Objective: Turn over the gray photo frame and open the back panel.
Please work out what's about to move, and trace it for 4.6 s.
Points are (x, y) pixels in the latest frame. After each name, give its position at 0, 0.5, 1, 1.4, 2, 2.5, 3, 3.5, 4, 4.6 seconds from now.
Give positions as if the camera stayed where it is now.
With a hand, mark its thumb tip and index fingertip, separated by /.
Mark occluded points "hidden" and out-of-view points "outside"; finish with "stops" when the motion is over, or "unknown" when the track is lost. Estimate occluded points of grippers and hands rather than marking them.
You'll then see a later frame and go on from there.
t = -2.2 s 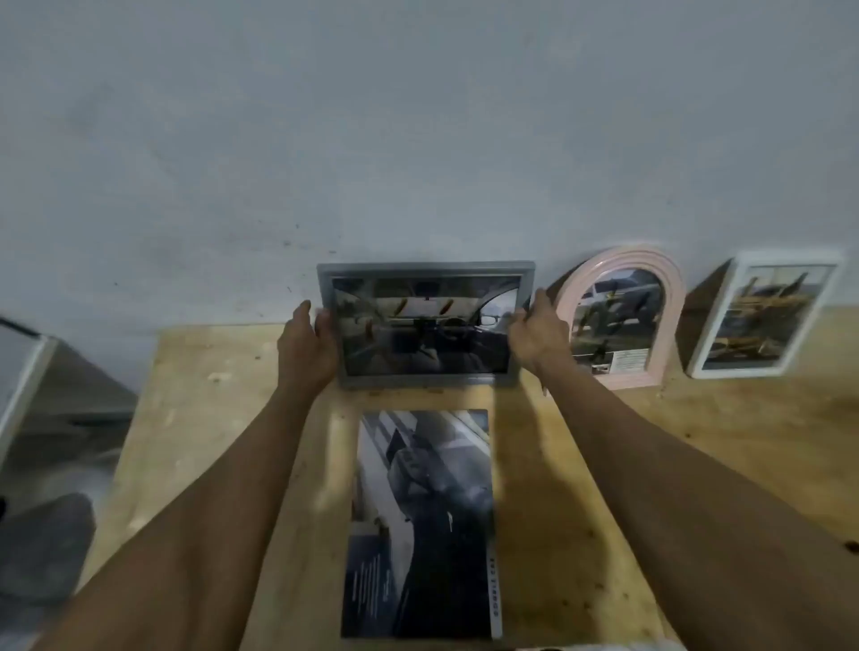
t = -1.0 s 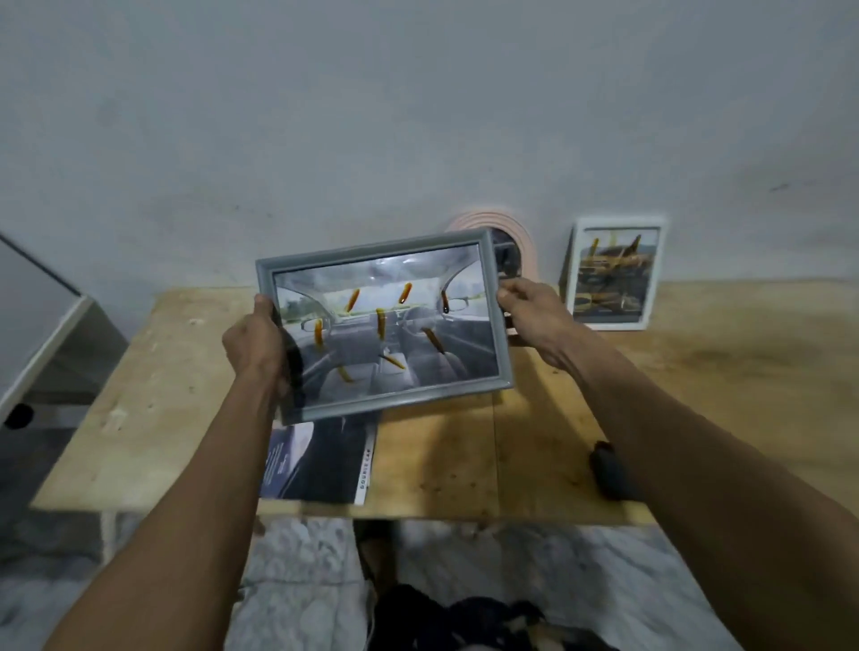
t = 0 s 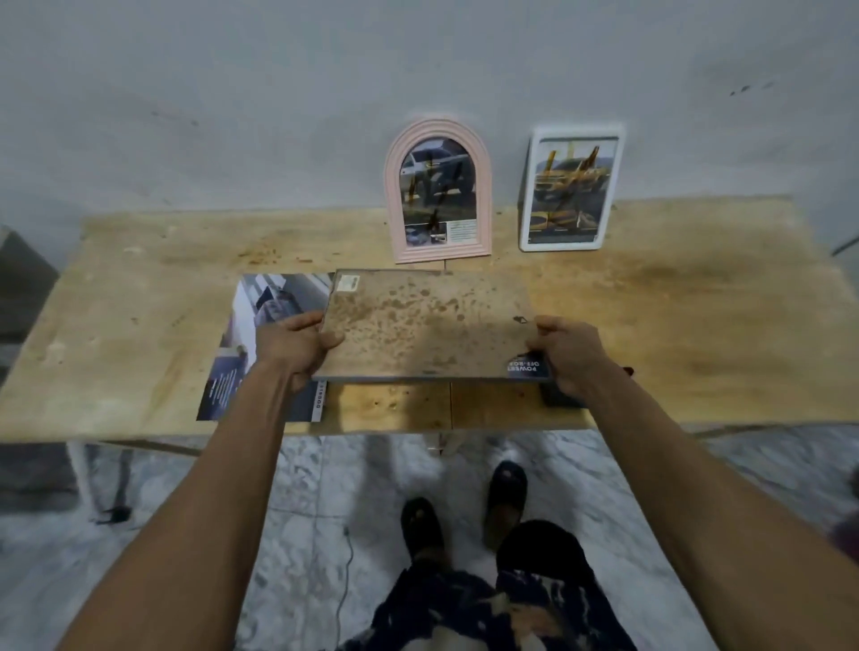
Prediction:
gray photo frame: (429, 328) (434, 352) stops
stained brown back panel: (429, 323) (434, 350) (434, 351) (433, 351) (433, 351) (435, 349) (440, 348) (450, 348) (457, 346) (463, 346)
left hand: (340, 335)/(326, 318) (371, 359)/(349, 355) (386, 373)/(362, 355) (422, 389)/(368, 329) (421, 390)/(371, 330) (421, 392)/(374, 332) (422, 389)/(369, 328) (423, 387)/(361, 329) (424, 386)/(359, 330) (413, 405)/(359, 331)
right hand: (528, 348)/(525, 331) (514, 341)/(516, 342) (505, 357)/(514, 350) (500, 356)/(521, 345) (493, 370)/(525, 368) (508, 362)/(516, 368) (496, 351)/(524, 360) (505, 351)/(526, 356) (515, 352)/(526, 350) (524, 343)/(533, 334)

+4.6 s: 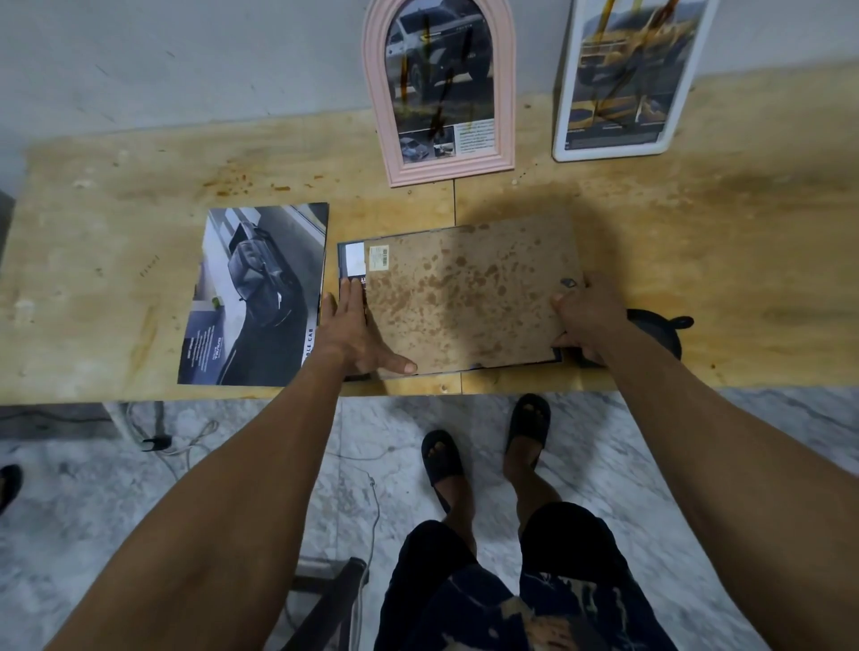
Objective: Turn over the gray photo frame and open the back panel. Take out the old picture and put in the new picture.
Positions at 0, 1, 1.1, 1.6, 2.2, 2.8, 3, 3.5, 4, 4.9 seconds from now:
stained brown back panel: (475, 294) (493, 304) (489, 303) (515, 243) (679, 227) (671, 233) (663, 236) stops
left hand: (414, 369)/(348, 278) (379, 380)/(349, 276) (378, 374)/(358, 287) (429, 261)/(409, 220) (654, 244)/(578, 213) (616, 257)/(608, 236) (614, 261)/(580, 244) (516, 271)/(479, 260) (401, 325)/(362, 305) (401, 322)/(348, 290)
right hand: (553, 291)/(565, 277) (599, 307)/(597, 290) (596, 312)/(596, 290) (653, 274)/(649, 252) (781, 239)/(811, 227) (773, 234)/(786, 223) (756, 246)/(793, 225) (660, 239)/(673, 222) (500, 314)/(522, 276) (498, 289)/(508, 282)

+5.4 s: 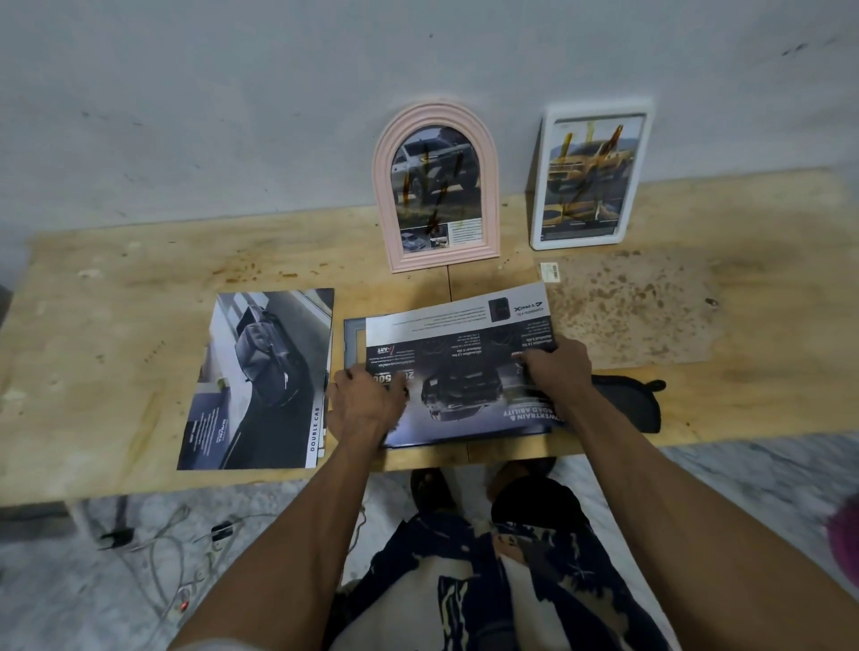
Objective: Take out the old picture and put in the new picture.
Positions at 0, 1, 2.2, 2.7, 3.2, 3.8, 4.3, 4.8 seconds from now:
car interior picture with purple ad on reverse: (462, 365) (274, 413) (86, 394) (121, 390) (108, 391) stops
gray Hilux pickup picture: (259, 376) (259, 376) (259, 376) (259, 376) (259, 376) (267, 378) (232, 356) (218, 374)
left hand: (402, 371)/(366, 373) (258, 469)/(250, 459) (20, 404)/outside (68, 406)/(48, 389) (164, 380)/(164, 370) (214, 381)/(195, 382) (167, 365)/(157, 366) (213, 442)/(196, 426)
right hand: (521, 355)/(521, 353) (342, 437)/(343, 428) (131, 410)/(117, 407) (164, 400)/(156, 397) (262, 380)/(287, 366) (291, 372)/(316, 353) (278, 342)/(284, 339) (275, 422)/(307, 393)

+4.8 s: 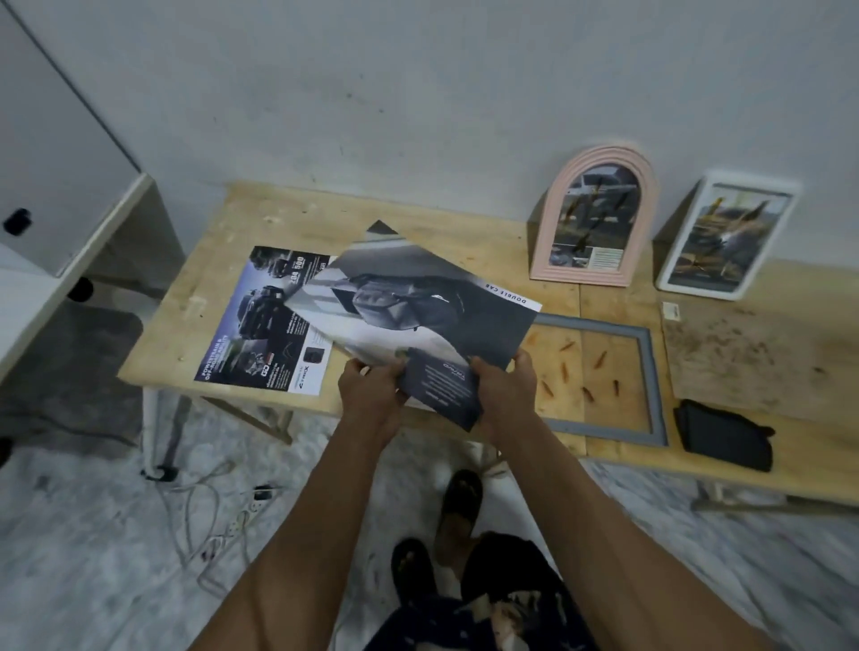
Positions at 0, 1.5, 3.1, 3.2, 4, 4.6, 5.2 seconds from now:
stained brown back panel: (752, 362) (752, 362) (752, 362) (752, 362) (755, 362) (773, 366) (621, 414)
gray Hilux pickup picture: (413, 315) (586, 376) (570, 373) stops
left hand: (407, 367)/(391, 352) (522, 371)/(512, 355) (645, 355)/(617, 326) (694, 363)/(661, 335) (715, 371)/(680, 353) (740, 354)/(711, 341) (591, 413)/(541, 390)
right hand: (468, 362)/(492, 347) (666, 393)/(673, 378) (773, 392)/(782, 378) (803, 392)/(810, 385) (840, 375)/(839, 369) (838, 359)/(831, 374) (677, 403)/(703, 408)

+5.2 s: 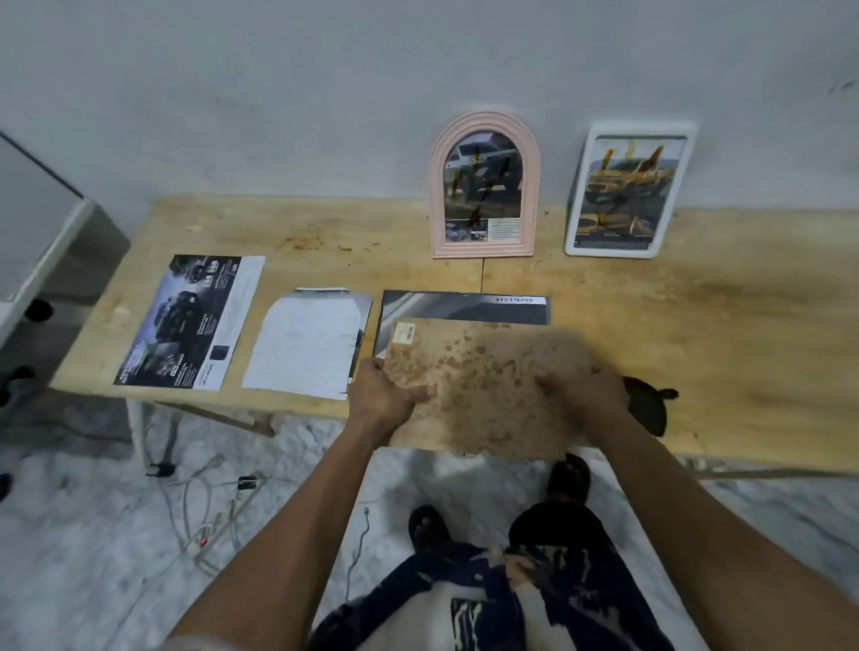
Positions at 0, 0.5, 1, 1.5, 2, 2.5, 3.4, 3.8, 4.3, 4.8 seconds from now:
stained brown back panel: (486, 387) (496, 361) (506, 345) (495, 352) (464, 350) stops
left hand: (437, 388)/(394, 368) (383, 366)/(374, 365) (378, 366)/(373, 351) (380, 367)/(368, 354) (372, 359)/(369, 355) (422, 356)/(389, 324) (439, 384)/(412, 318) (444, 396)/(411, 319) (444, 396)/(412, 318) (445, 388)/(419, 315)
right hand: (539, 371)/(583, 374) (546, 344)/(600, 323) (551, 328)/(602, 305) (541, 337)/(595, 323) (508, 341)/(549, 334) (486, 345)/(534, 305) (497, 395)/(508, 343) (498, 394)/(506, 348) (491, 358)/(527, 318) (491, 371)/(514, 340)

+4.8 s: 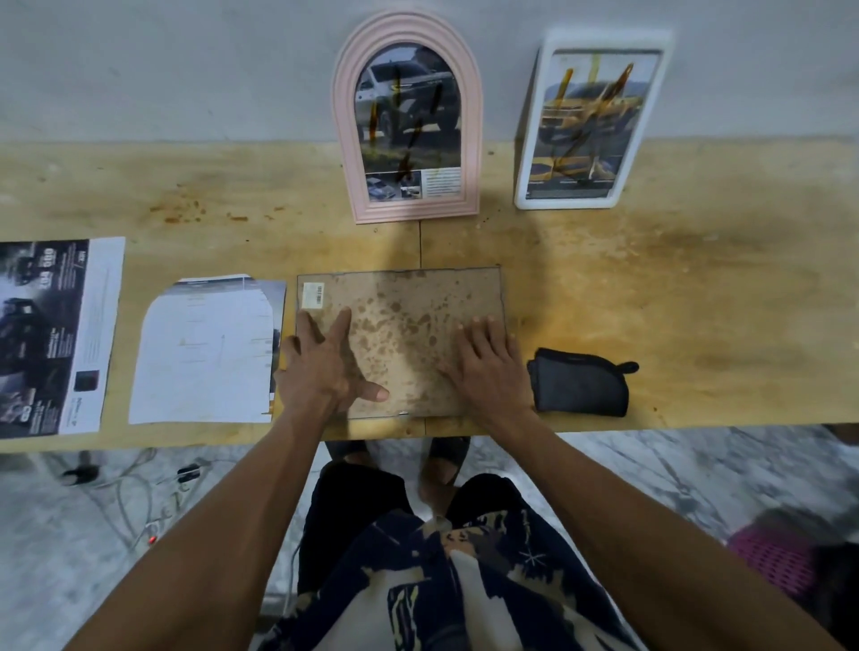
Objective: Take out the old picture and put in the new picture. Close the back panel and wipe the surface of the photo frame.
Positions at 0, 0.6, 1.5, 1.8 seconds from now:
gray photo frame: (401, 342) (401, 342) (381, 294) (382, 243)
left hand: (389, 396)/(346, 306) (367, 397)/(307, 329) (261, 265)/(260, 290) (160, 213)/(215, 231)
right hand: (441, 366)/(463, 323) (458, 360)/(473, 323) (495, 268)/(495, 279) (526, 213)/(526, 240)

